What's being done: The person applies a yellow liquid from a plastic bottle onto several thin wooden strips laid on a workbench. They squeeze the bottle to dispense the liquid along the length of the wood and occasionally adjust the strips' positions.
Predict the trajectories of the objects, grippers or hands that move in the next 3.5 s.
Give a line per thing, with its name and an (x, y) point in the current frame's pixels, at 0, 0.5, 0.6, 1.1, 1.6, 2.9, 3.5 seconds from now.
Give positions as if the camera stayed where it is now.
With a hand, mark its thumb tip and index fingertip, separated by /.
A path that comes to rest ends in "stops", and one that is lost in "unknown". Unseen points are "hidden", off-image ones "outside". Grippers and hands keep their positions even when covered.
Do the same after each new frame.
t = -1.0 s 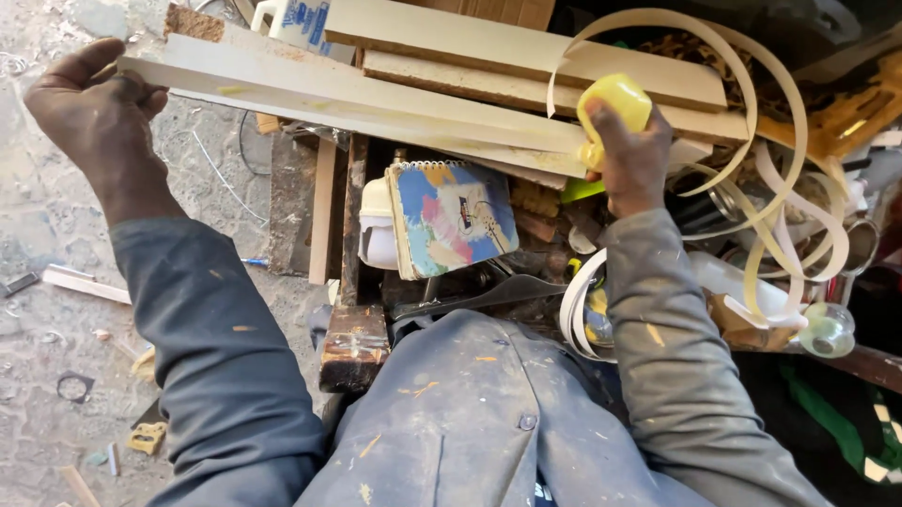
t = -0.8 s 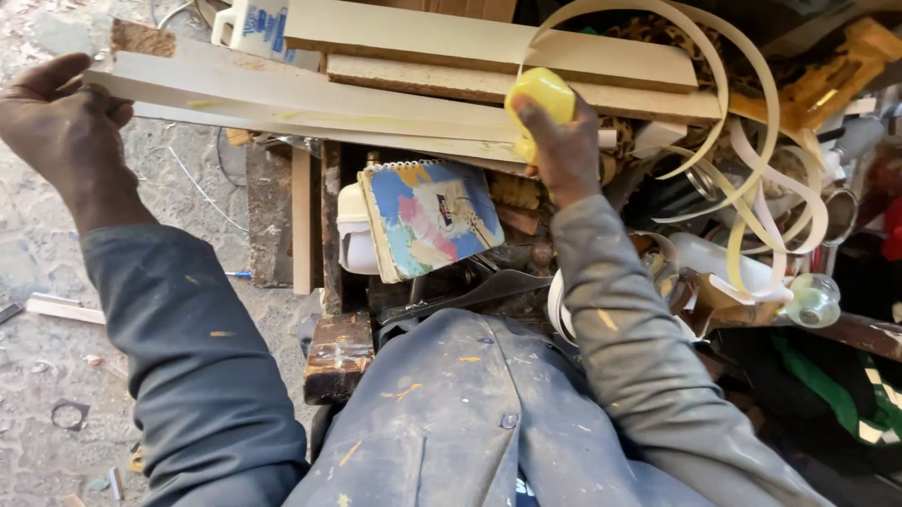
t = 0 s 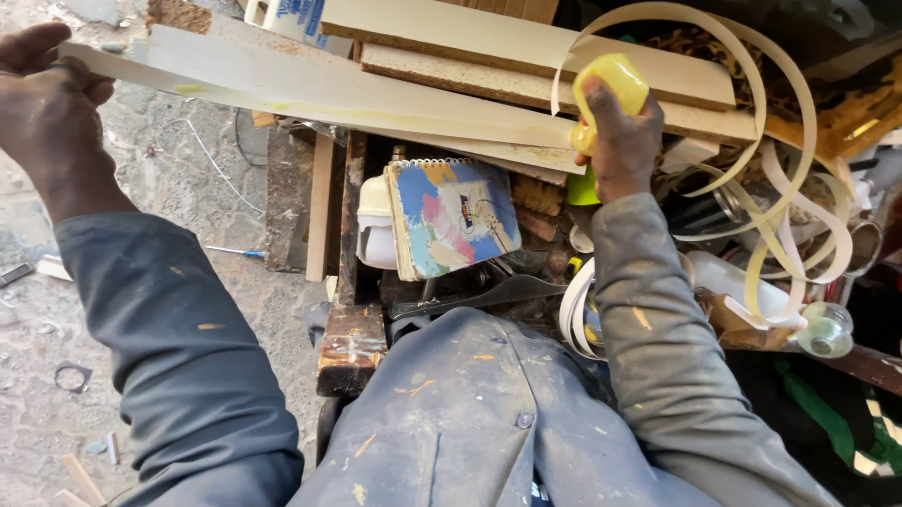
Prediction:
yellow plastic glue bottle: (609, 93) (577, 90) (530, 87) (637, 110) (644, 107) (598, 107) (680, 109)
long thin pale veneer strip: (321, 113) (321, 116) (334, 115) (338, 121) stops
left hand: (76, 67)/(59, 32) (84, 78)/(68, 41) (89, 70)/(75, 38) (80, 86)/(69, 44) (78, 69)/(63, 38) stops
right hand: (584, 84)/(586, 84) (555, 79)/(563, 72) (515, 77)/(524, 67) (618, 93)/(619, 94) (632, 96)/(626, 97) (583, 97)/(592, 90) (666, 95)/(664, 94)

